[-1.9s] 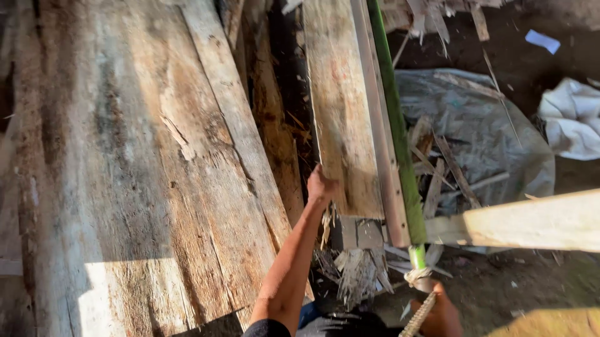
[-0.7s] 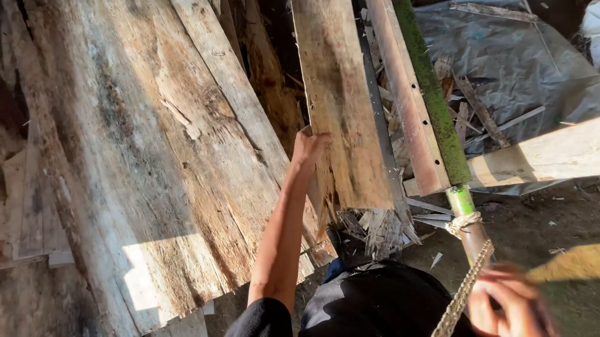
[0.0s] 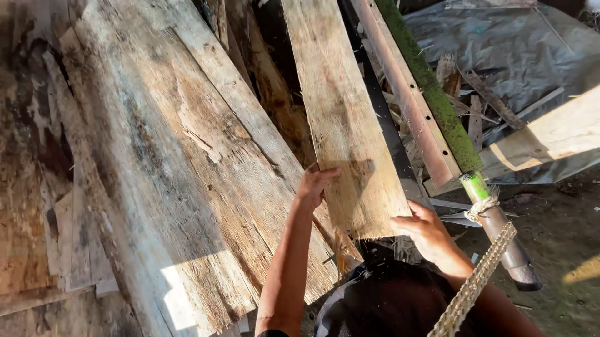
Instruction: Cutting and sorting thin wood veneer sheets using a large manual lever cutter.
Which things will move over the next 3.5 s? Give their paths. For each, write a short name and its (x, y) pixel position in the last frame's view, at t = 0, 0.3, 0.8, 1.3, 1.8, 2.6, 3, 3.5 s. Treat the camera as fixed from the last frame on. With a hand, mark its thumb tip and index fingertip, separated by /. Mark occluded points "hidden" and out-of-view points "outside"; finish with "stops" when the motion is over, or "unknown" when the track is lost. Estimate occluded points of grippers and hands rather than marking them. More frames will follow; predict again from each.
green cutter lever with long blade and handle: (427, 108) (427, 108) (427, 108) (427, 108) (427, 108) (412, 112) (414, 99) (403, 121)
narrow veneer strip: (339, 108) (329, 121) (318, 120) (333, 121) (309, 116) (219, 177) (219, 181) (222, 176)
left hand: (330, 165)/(332, 160) (303, 113)/(318, 117) (308, 127)/(313, 128) (318, 132)/(321, 131) (326, 138)/(321, 133) (268, 183)/(264, 181) (269, 186)/(259, 192) (273, 183)/(265, 182)
right hand: (399, 220)/(399, 205) (399, 231)/(390, 215) (428, 239)/(413, 222) (442, 233)/(431, 224) (444, 232)/(443, 210) (463, 252)/(473, 231) (486, 244)/(490, 222) (439, 237)/(448, 228)

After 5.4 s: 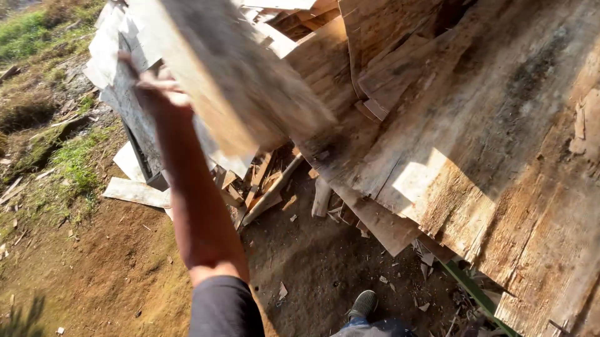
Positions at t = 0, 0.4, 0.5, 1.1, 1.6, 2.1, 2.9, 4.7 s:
wide veneer sheet with dark stains: (539, 122) (539, 122) (539, 122) (551, 160) (541, 164) (535, 167) (552, 156) (568, 147)
small veneer scrap: (583, 126) (583, 126) (583, 126) (583, 126) (583, 126) (583, 126) (583, 126) outside
left hand: (148, 120)/(159, 112) (327, 198)/(320, 187) (375, 212)/(363, 189) (374, 190)/(352, 181) (470, 292)/(486, 249) (483, 305)/(507, 288) (417, 218)/(406, 194) (446, 259)/(440, 217)

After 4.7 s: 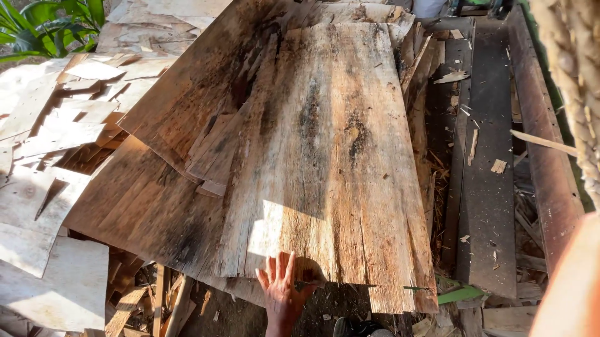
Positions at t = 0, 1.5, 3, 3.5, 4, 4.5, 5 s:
wide veneer sheet with dark stains: (330, 145) (336, 158) (343, 148) (344, 134) (335, 131) (348, 150) (348, 133)
left hand: (317, 281)/(291, 249) (298, 269)/(288, 249) (290, 278)/(283, 247) unknown
right hand: (575, 179)/(589, 175) (424, 238)/(434, 230) (435, 224)/(434, 206) (417, 54)/(403, 29) (244, 185)/(264, 146) (422, 263)/(442, 257) (421, 257)/(422, 253)

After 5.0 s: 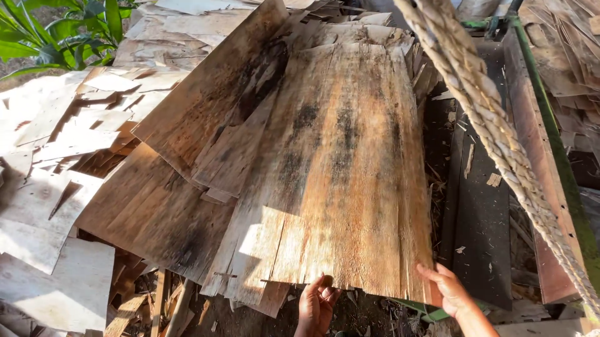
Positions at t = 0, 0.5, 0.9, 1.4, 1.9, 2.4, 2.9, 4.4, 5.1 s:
green cutter lever with long blade and handle: (548, 164) (548, 164) (548, 164) (548, 164) (548, 164) (567, 202) (575, 209) (580, 219) (574, 224)
wide veneer sheet with dark stains: (342, 150) (389, 178) (403, 189) (425, 195) (435, 189) (449, 212) (448, 229) (488, 229) (476, 224)
left hand: (320, 275)/(324, 279) (353, 309)/(361, 311) outside outside outside outside (336, 284)/(322, 287) (420, 261)/(417, 255) (421, 251)/(419, 240)
right hand: (420, 268)/(422, 264) (472, 303)/(469, 295) outside outside outside outside outside outside outside

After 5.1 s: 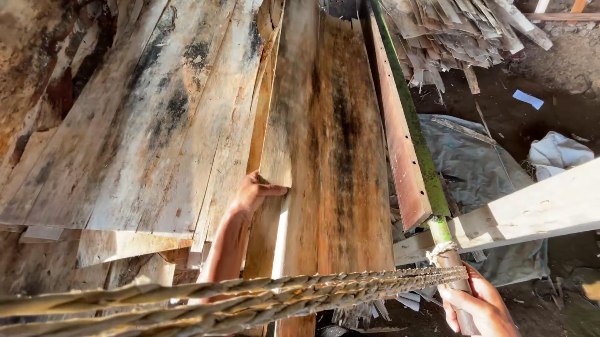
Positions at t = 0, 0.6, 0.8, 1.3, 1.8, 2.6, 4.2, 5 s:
green cutter lever with long blade and handle: (405, 136) (403, 139) (406, 140) (403, 142) (405, 138) (407, 144) (388, 136) (397, 141)
wide veneer sheet with dark stains: (326, 154) (322, 151) (324, 147) (329, 143) (326, 142) (327, 147) (315, 133) (316, 143)
left hand: (283, 193)/(282, 182) (278, 196)/(278, 186) (283, 196)/(281, 185) (285, 195)/(286, 188) (281, 189)/(282, 184) (281, 198)/(278, 188) (283, 167)/(274, 158) (280, 158)/(278, 158)
right hand: (444, 285)/(439, 266) (441, 289)/(441, 265) (438, 291)/(439, 267) (431, 295)/(434, 270) (424, 290)/(429, 270) (440, 297)/(446, 270) (411, 295)/(420, 279) unknown

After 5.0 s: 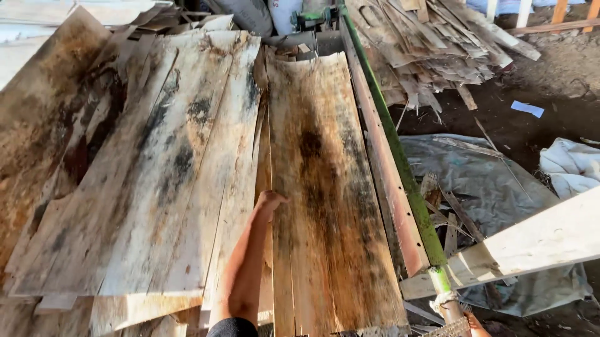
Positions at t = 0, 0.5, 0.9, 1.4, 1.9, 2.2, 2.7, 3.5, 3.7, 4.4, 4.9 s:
green cutter lever with long blade and handle: (404, 169) (411, 172) (414, 174) (411, 173) (410, 178) (410, 168) (415, 176) (420, 176) (410, 173) (394, 178) (400, 181)
wide veneer sheet with dark stains: (323, 178) (281, 155) (173, 139) (155, 217) (152, 259) (160, 242) (152, 93) (172, 189) (184, 188) (196, 183) (196, 186)
left hand: (289, 196)/(287, 195) (266, 134)/(260, 127) (200, 170)/(193, 168) (208, 263)/(209, 263) (229, 304)/(229, 304) (184, 269)/(184, 268) (101, 66)/(87, 72) (253, 223)/(257, 219) (273, 227)/(276, 226) (278, 233)/(281, 230) (280, 236)/(282, 229)

